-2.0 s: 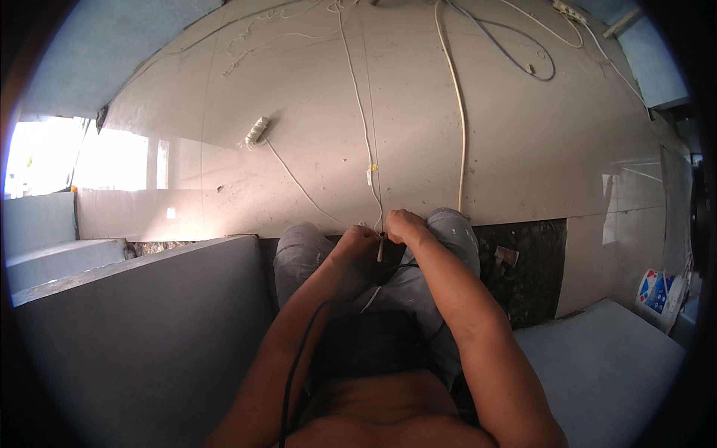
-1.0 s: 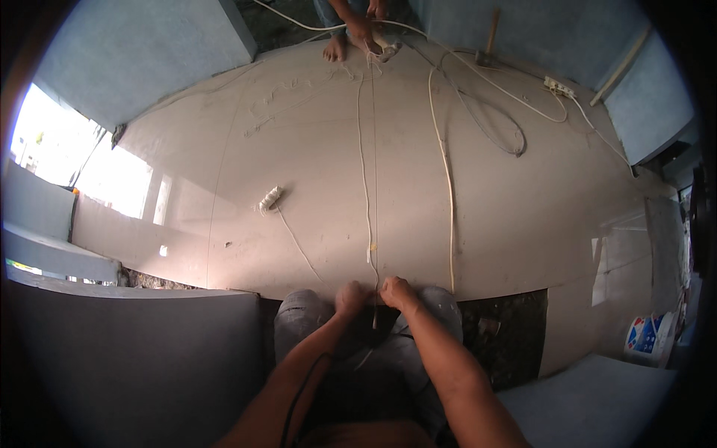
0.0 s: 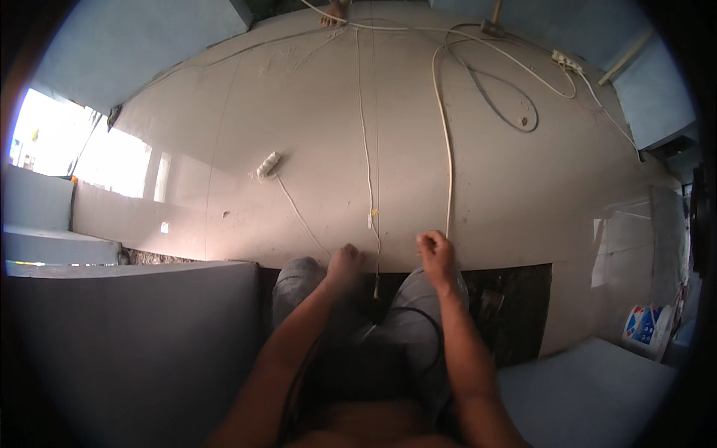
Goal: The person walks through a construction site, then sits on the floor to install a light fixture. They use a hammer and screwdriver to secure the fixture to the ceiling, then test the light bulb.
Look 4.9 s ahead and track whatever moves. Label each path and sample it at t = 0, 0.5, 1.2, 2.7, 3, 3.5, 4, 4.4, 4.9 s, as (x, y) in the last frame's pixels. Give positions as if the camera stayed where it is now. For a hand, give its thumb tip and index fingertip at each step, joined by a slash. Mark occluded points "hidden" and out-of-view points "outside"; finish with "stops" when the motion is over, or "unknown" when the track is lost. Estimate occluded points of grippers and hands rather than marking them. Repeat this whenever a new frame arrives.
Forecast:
thin white string line: (365, 140) (365, 140) (369, 150) (385, 169) (389, 170) (375, 161) stops
left hand: (368, 255)/(358, 254) (357, 259)/(352, 257) (371, 282)/(368, 277) (379, 289)/(372, 287) (381, 290)/(375, 289) (376, 285)/(371, 283) (374, 274)/(373, 275) (375, 274)/(374, 276) (380, 279)/(375, 278)
right hand: (420, 239)/(421, 241) (439, 291)/(448, 276) (438, 281)/(447, 268) (439, 281)/(447, 267) (435, 279)/(443, 265) (440, 277)/(447, 264) stops

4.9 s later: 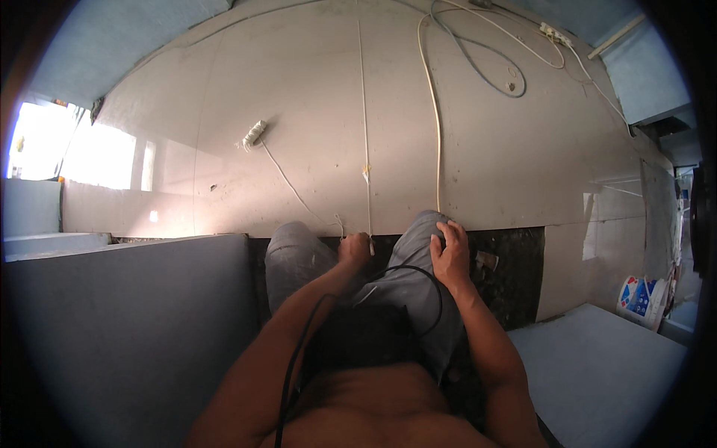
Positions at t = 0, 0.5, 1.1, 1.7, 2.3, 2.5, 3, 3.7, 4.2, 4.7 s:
thin white string line: (365, 118) (360, 91) stops
small yellow and white scrap: (366, 172) (366, 172) (340, 168) (326, 188) stops
left hand: (372, 244)/(367, 244) (358, 200)/(364, 176) (344, 195)/(342, 182) (313, 230)/(300, 218) (250, 262)/(235, 247) (191, 288)/(177, 278) (139, 332)/(120, 320) unknown
right hand: (436, 238)/(442, 224) (435, 240)/(441, 227) (433, 239)/(441, 225) (433, 234)/(440, 222) (447, 240)/(456, 224) (449, 240)/(459, 225) (448, 239)/(458, 224) (442, 233)/(452, 219) (445, 233)/(455, 220) (438, 231)/(447, 218)

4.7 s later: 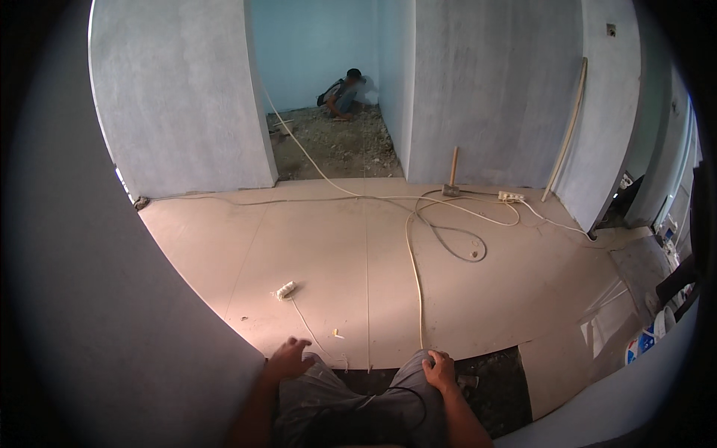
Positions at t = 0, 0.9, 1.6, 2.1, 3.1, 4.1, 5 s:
left hand: (317, 361)/(307, 344) (323, 376)/(312, 362) (323, 374)/(311, 362) (323, 374)/(311, 363) (315, 370)/(305, 359) stops
right hand: (425, 361)/(431, 352) (419, 360)/(424, 352) (419, 360)/(425, 352) (420, 360)/(426, 352) (452, 420)/(455, 424) (444, 418)/(452, 417) (440, 416)/(451, 413)

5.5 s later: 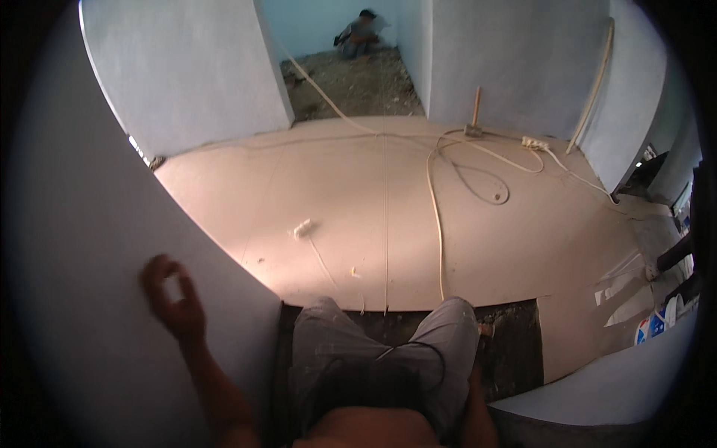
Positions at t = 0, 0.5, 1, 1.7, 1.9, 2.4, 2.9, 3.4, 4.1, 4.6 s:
black-handled hammer: (484, 335) (492, 321) (424, 296) (473, 345) (482, 380) (599, 222) (622, 142) (664, 188) (684, 199) (685, 203)
left hand: (178, 270)/(168, 261) (119, 299)/(109, 293) (125, 285)/(114, 285) (345, 416)/(338, 411) (380, 370)/(374, 375) (425, 263)/(421, 260) (387, 213)/(386, 210) (433, 207)/(431, 206) (573, 150)/(569, 154) (600, 174)/(598, 176)
right hand: (463, 365)/(467, 365) (491, 325)/(488, 331) (440, 332)/(442, 318) (435, 430)/(440, 416) (416, 434)/(425, 432) (540, 333)/(544, 342) (578, 229)/(576, 244) (615, 268)/(614, 278) (649, 262)/(644, 275) (655, 254)/(653, 258)

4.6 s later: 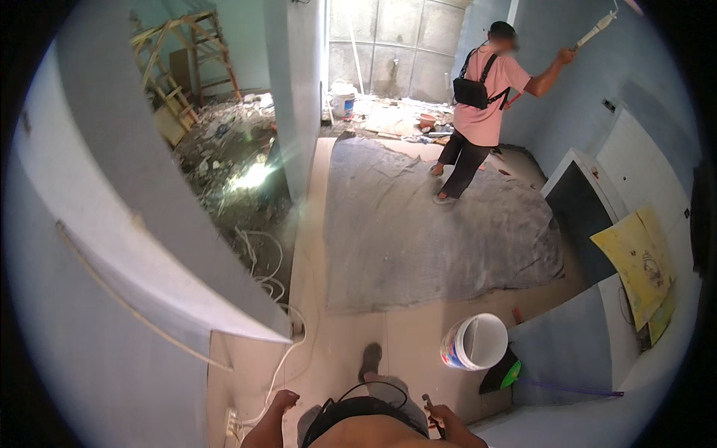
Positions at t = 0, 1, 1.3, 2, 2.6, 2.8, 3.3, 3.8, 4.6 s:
black-handled hammer: (434, 416) (427, 260) (429, 219) (429, 150) (418, 155) (418, 133) (430, 127) (436, 116) (435, 123)
left hand: (296, 398)/(297, 400) (308, 245)/(310, 248) (321, 176)/(320, 180) (382, 24)/(388, 31) (383, 22)/(387, 27) (392, 26)/(396, 30) (422, 64)/(420, 65) (397, 98)/(394, 100) (406, 132)/(406, 134)
right hand: (424, 408)/(426, 415) (417, 253)/(420, 258) (408, 246)/(407, 250) (425, 143)/(426, 148) (415, 152)/(417, 159) (416, 131)/(416, 134) (428, 125)/(427, 128) (434, 113)/(435, 118) (434, 120)/(436, 123)

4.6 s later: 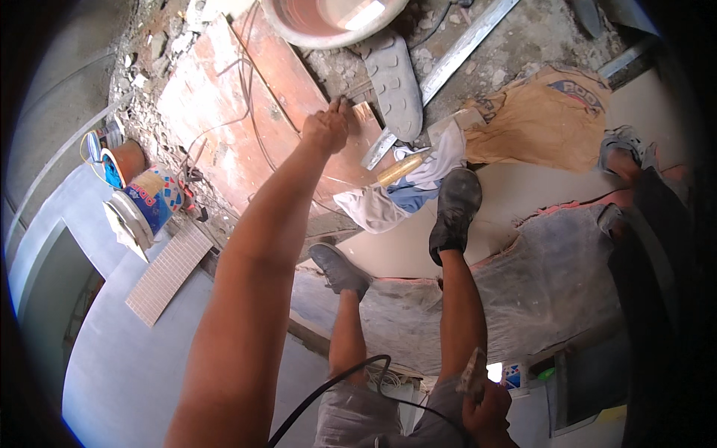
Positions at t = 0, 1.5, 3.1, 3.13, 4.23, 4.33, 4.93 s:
black-handled hammer: (475, 383) (492, 379) (473, 345) (471, 347) (399, 408) (402, 408) (373, 401)
long silver metal channel: (448, 65) (452, 117) (573, 136) (573, 136) hidden hidden hidden
gray rubber sandal: (394, 84) (422, 52) outside outside hidden hidden hidden
bunch of thin metal rods: (352, 93) (352, 93) (238, 184) (228, 201) hidden hidden (531, 379)
left hand: (338, 121)/(339, 108) (437, 100)/(439, 100) (158, 206)/(170, 192) (146, 240)/(159, 221) (411, 386)/(422, 372) (420, 383)/(434, 369) (520, 393)/(518, 390)
right hand: (469, 396)/(482, 382) (485, 384)/(488, 379) (469, 363)/(479, 352) (468, 362)/(480, 351) (400, 411)/(391, 405) (401, 410)/(393, 405) (382, 400)/(379, 399)

